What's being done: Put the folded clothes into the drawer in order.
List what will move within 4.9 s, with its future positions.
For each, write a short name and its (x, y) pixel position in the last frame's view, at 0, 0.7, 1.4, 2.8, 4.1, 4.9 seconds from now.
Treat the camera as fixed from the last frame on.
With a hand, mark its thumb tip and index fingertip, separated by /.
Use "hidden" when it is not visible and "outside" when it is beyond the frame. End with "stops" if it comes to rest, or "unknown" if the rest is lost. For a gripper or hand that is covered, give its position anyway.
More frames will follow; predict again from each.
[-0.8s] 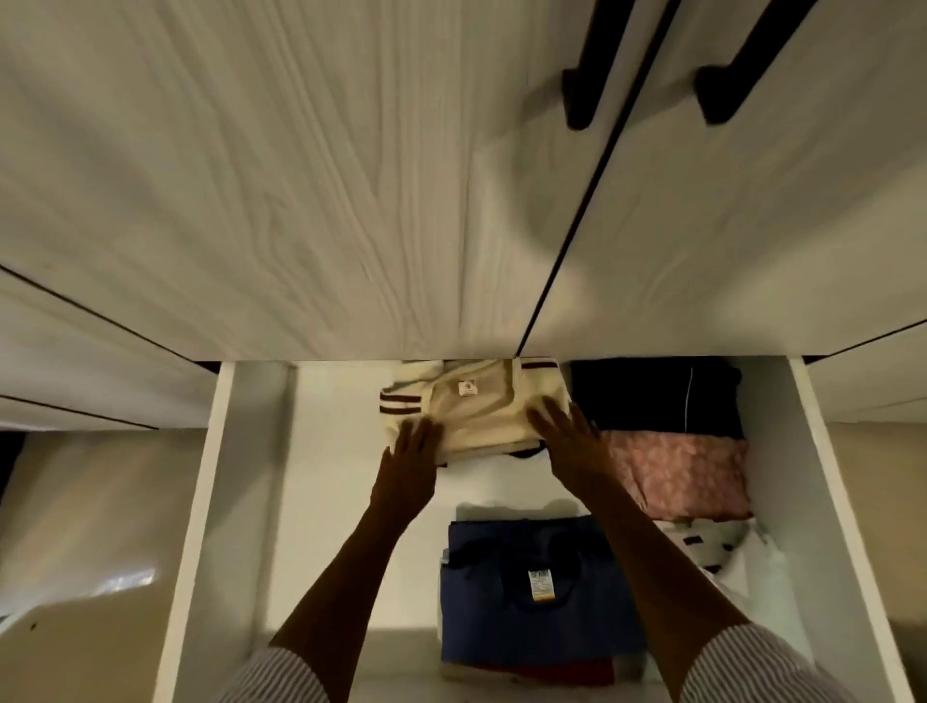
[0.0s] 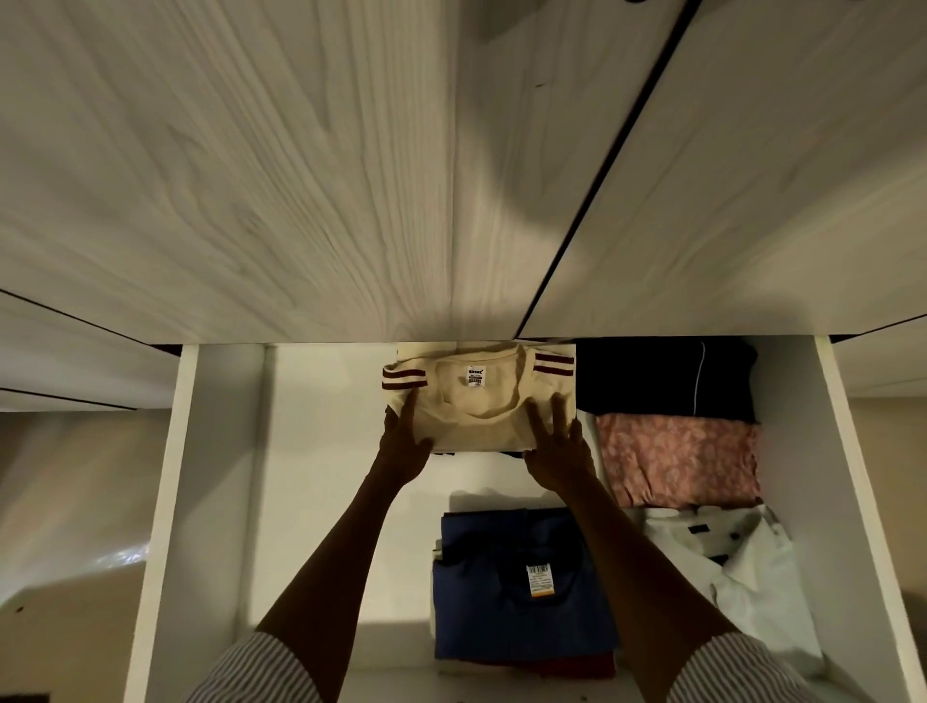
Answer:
folded yellow and dark shorts stack: hidden hidden outside outside hidden (216, 589)
left hand: (429, 442)/(411, 391) (332, 623)/(325, 590) outside outside unknown
right hand: (524, 455)/(534, 399) (415, 591)/(403, 564) outside outside unknown

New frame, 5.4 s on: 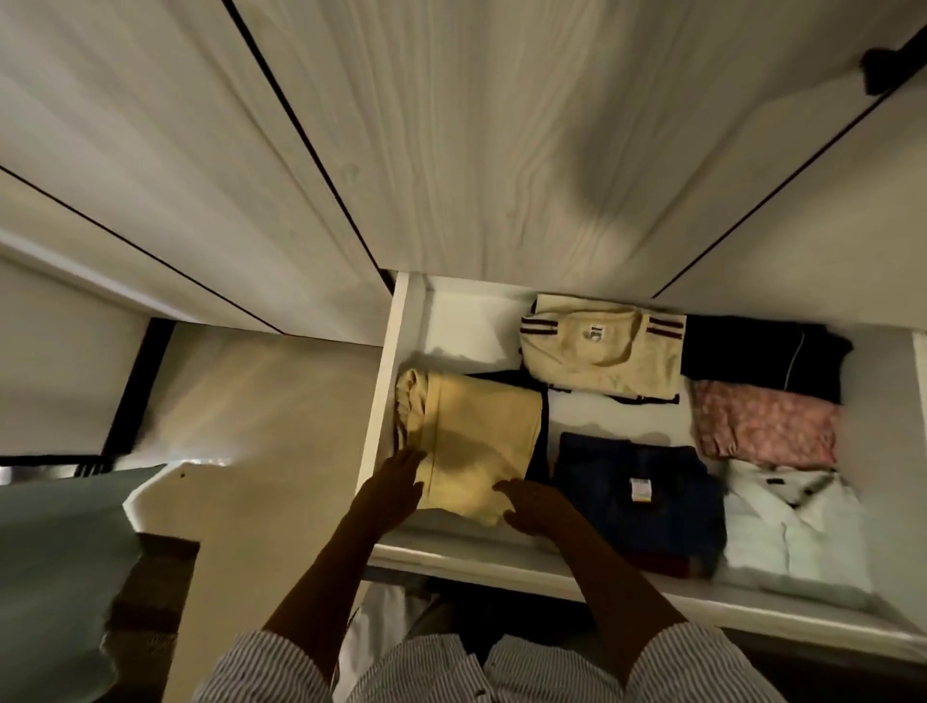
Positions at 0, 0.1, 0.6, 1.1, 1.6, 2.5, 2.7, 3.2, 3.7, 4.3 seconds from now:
folded yellow and dark shorts stack: (472, 441) (469, 441) (469, 434) (471, 460) (476, 465) (498, 494) stops
white wardrobe drawer: (645, 442) (645, 442) (645, 442) (645, 442) (645, 442) (608, 429) (611, 426) (616, 383) (618, 350) (614, 328)
left hand: (423, 482)/(427, 449) (421, 483)/(422, 446) (455, 412)/(434, 366) (458, 434)/(433, 399) (464, 461)/(450, 418) (605, 617)/(577, 569) (605, 607)/(576, 563) (616, 512)/(585, 469) (642, 462)/(615, 415) (628, 407)/(612, 359)
right hand: (507, 513)/(497, 482) (501, 501)/(496, 471) (476, 386)/(493, 365) (489, 414)/(504, 393) (512, 466)/(529, 428) (650, 628)/(669, 577) (654, 622)/(669, 570) (660, 521)/(672, 479) (672, 450)/(685, 410) (656, 404)/(682, 367)

